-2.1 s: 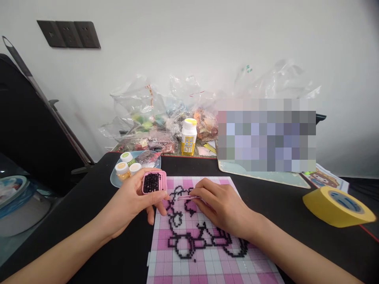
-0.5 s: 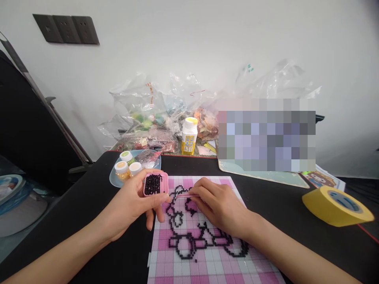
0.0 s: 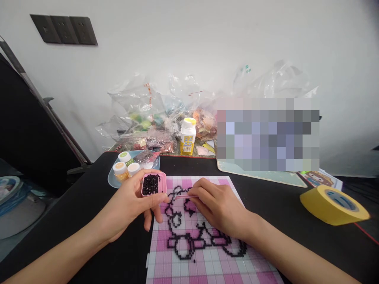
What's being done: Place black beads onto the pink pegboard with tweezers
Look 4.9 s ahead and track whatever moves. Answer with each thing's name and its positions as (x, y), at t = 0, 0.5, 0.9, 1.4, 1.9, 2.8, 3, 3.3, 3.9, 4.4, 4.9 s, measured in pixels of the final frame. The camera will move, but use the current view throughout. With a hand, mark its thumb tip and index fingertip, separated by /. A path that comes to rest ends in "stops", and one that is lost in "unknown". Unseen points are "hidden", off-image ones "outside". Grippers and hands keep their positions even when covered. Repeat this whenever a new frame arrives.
pink tweezers: (187, 197) (185, 199) (186, 197) (187, 196) (193, 187) (188, 196) (186, 196) stops
left hand: (173, 191)/(165, 178) (173, 191)/(164, 177) (172, 189)/(163, 177) (167, 184)/(159, 175) (169, 187)/(161, 176) stops
right hand: (192, 196)/(189, 197) (191, 199)/(188, 200) (192, 197)/(189, 199) (194, 196)/(189, 198) (198, 187)/(195, 187) (192, 195)/(189, 198) (191, 195)/(188, 197) stops

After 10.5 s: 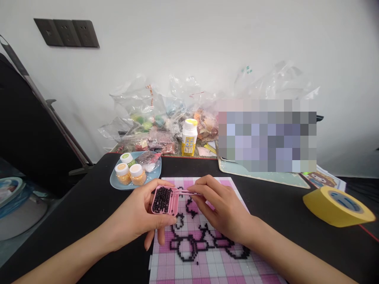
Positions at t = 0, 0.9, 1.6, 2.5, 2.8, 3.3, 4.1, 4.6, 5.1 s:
small pink tray of black beads: (165, 200) (164, 200) (156, 186) stops
pink tweezers: (188, 192) (188, 193) (197, 190) (195, 196) (193, 197) stops
left hand: (181, 216)/(176, 191) (181, 216)/(175, 191) (176, 194)/(167, 179) (174, 194)/(165, 177) stops
right hand: (195, 195)/(188, 192) (195, 195)/(188, 192) (201, 190)/(198, 193) (198, 195)/(197, 198) (196, 195)/(195, 198) (192, 195)/(191, 198) stops

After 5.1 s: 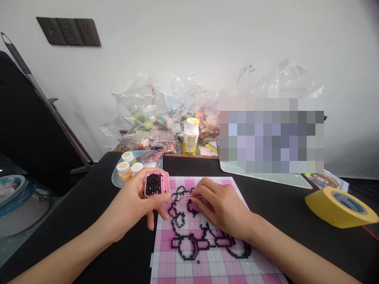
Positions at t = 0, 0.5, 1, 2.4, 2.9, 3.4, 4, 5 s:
small pink tray of black beads: (157, 184) (157, 185) (157, 184) (159, 188) (159, 188) (159, 189) (159, 189) (164, 196)
left hand: (175, 191)/(166, 176) (176, 194)/(166, 176) (176, 194)/(166, 176) (176, 199)/(167, 181) (176, 199)/(168, 180) (176, 200)/(168, 181) (175, 201)/(168, 182) (180, 212)/(173, 186)

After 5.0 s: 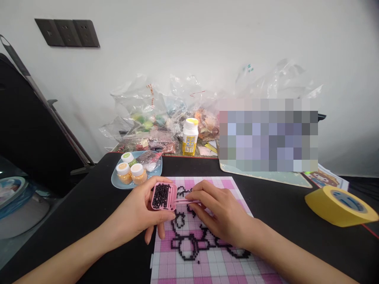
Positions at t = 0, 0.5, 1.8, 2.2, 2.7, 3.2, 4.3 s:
small pink tray of black beads: (163, 196) (157, 188) stops
pink tweezers: (187, 201) (193, 198) (193, 197) stops
left hand: (180, 212)/(173, 187) (175, 197)/(166, 180) stops
right hand: (193, 203)/(186, 201) (196, 196)/(195, 199) (196, 198)/(194, 199) (195, 197)/(195, 201) (195, 199)/(195, 201) (195, 199)/(194, 200) (196, 196)/(190, 197)

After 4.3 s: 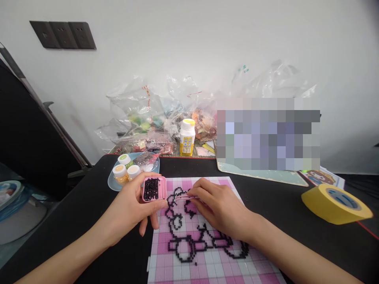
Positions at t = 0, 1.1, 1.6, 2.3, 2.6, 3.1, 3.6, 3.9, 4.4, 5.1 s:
left hand: (171, 200)/(163, 182) (171, 198)/(162, 181) (171, 198)/(162, 181) (171, 199)/(162, 181) (171, 199)/(162, 182) (172, 198)/(163, 181) (171, 199)/(163, 182) (172, 199)/(162, 181) (173, 200)/(164, 182) (176, 207)/(166, 184)
right hand: (193, 197)/(188, 198) (193, 197)/(189, 196) (193, 195)/(193, 195) (191, 198)/(195, 198) (190, 198)/(198, 199) (192, 199)/(191, 199) (192, 200)/(189, 199) (191, 200)/(190, 199) (191, 200)/(192, 199) (192, 198)/(197, 198)

